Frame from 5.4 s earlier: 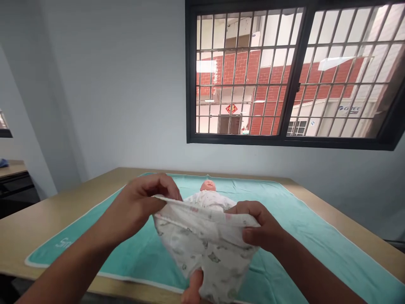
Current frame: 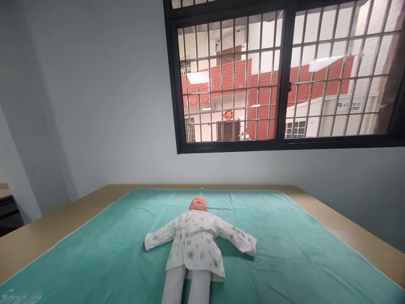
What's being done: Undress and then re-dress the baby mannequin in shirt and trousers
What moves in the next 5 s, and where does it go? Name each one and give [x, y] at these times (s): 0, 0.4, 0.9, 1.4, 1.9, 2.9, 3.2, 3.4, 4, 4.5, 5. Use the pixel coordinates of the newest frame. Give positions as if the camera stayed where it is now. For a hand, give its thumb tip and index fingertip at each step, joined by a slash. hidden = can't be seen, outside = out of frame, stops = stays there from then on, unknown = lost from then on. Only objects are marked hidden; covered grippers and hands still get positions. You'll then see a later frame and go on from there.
white patterned baby trousers: hidden hidden hidden [197, 275] [197, 275] outside outside [173, 302] outside outside outside
white patterned baby shirt: [196, 241] [196, 241] [196, 241] [197, 238] [221, 235] [212, 237] stops

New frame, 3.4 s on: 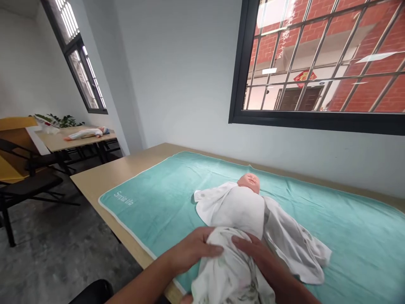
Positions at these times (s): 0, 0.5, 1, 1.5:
white patterned baby trousers: [228, 270] [216, 276] [217, 275] [226, 275]
left hand: [226, 255]/[231, 253] [216, 244]/[225, 239] [217, 242]/[227, 238] [217, 264]/[229, 254]
right hand: [233, 240]/[220, 241] [222, 270]/[216, 260] [224, 265]/[216, 256] [222, 263]/[216, 257]

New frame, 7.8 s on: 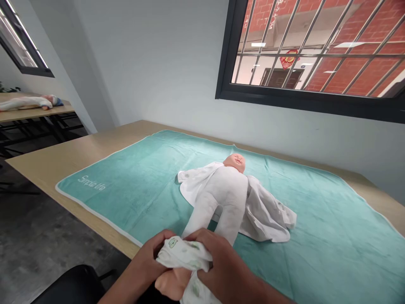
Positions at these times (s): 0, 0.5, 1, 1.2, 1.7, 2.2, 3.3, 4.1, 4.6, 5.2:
white patterned baby trousers: [187, 262] [197, 266] [203, 259] [205, 262] [207, 257] [210, 242] [215, 232] [217, 225] [224, 211] [230, 210]
baby mannequin: [227, 188] [227, 186] [227, 186] [229, 184] [229, 184] [229, 184] [229, 184] [229, 184] [234, 173] [237, 172]
left hand: [178, 262]/[178, 247] [182, 263]/[190, 251] [185, 223]/[186, 222] [190, 241]/[193, 228] [195, 218]/[191, 217] [200, 205]/[203, 199] [219, 194]/[218, 192] [220, 187]/[214, 175] [227, 176]/[220, 165] [221, 179]/[221, 174]
right hand: [205, 271]/[186, 246] [216, 259]/[199, 240] [216, 244]/[202, 229] [218, 239]/[206, 226] [210, 224]/[208, 225] [225, 203]/[223, 204] [243, 214]/[244, 222] [244, 205]/[250, 212] [251, 195]/[253, 197] [255, 191]/[255, 191]

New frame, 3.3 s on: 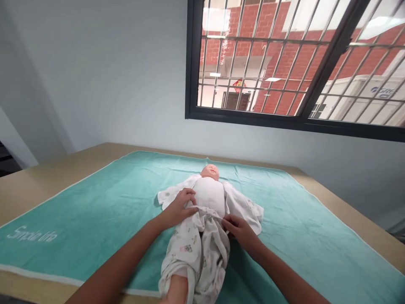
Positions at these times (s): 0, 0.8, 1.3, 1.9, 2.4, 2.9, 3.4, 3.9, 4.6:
white patterned baby trousers: [199, 249] [200, 241] [205, 225] [211, 222] [212, 225] [212, 227] [212, 211] [211, 208] [210, 214]
baby mannequin: [209, 196] [209, 196] [210, 186] [212, 184] stops
left hand: [198, 209]/[198, 207] [199, 201]/[192, 192] [203, 189]/[196, 180] [199, 193]/[199, 188] unknown
right hand: [222, 222]/[224, 230] [222, 214]/[228, 219] [226, 203]/[228, 204] [229, 198]/[230, 198] [229, 200]/[229, 200] [229, 200]/[230, 202] [228, 190]/[227, 192] [224, 187]/[226, 192] [223, 198]/[226, 198]

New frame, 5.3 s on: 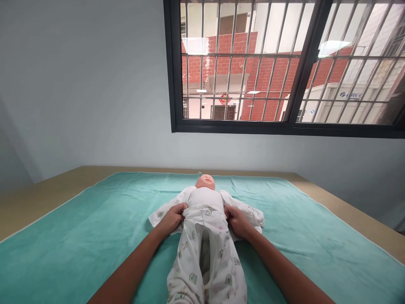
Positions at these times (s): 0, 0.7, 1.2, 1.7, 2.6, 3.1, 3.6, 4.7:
white patterned baby trousers: [206, 252] [205, 253] [204, 256] [210, 256] [211, 239] [211, 241] [207, 237] [204, 244]
left hand: [187, 220]/[186, 216] [192, 218]/[189, 217] [189, 217]/[186, 216] [190, 213]/[191, 211] [195, 196]/[192, 198] [192, 222]/[195, 209] [195, 209]/[195, 209] [189, 209]/[189, 212]
right hand: [230, 222]/[231, 218] [220, 222]/[220, 220] [224, 219]/[221, 218] unknown

